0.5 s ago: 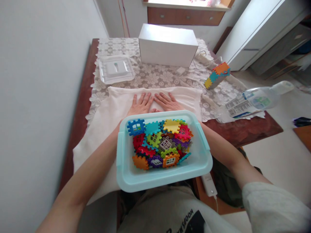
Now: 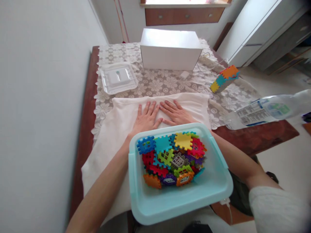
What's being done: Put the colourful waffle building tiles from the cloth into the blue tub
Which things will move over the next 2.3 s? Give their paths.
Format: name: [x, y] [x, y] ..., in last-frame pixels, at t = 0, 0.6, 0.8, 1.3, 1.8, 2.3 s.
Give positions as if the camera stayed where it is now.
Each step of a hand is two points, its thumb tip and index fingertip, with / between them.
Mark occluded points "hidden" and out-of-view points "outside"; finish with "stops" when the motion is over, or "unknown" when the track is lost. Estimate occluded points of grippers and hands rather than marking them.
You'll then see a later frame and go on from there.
left hand: [160, 119]/[158, 106] [164, 124]/[158, 107] [164, 123]/[158, 107] [159, 120]/[157, 110] [160, 119]/[159, 111] [157, 115]/[158, 112]
right hand: [163, 122]/[158, 107] [163, 128]/[157, 109] [164, 125]/[157, 110] [163, 128]/[156, 114] [164, 124]/[158, 116] [165, 124]/[160, 116]

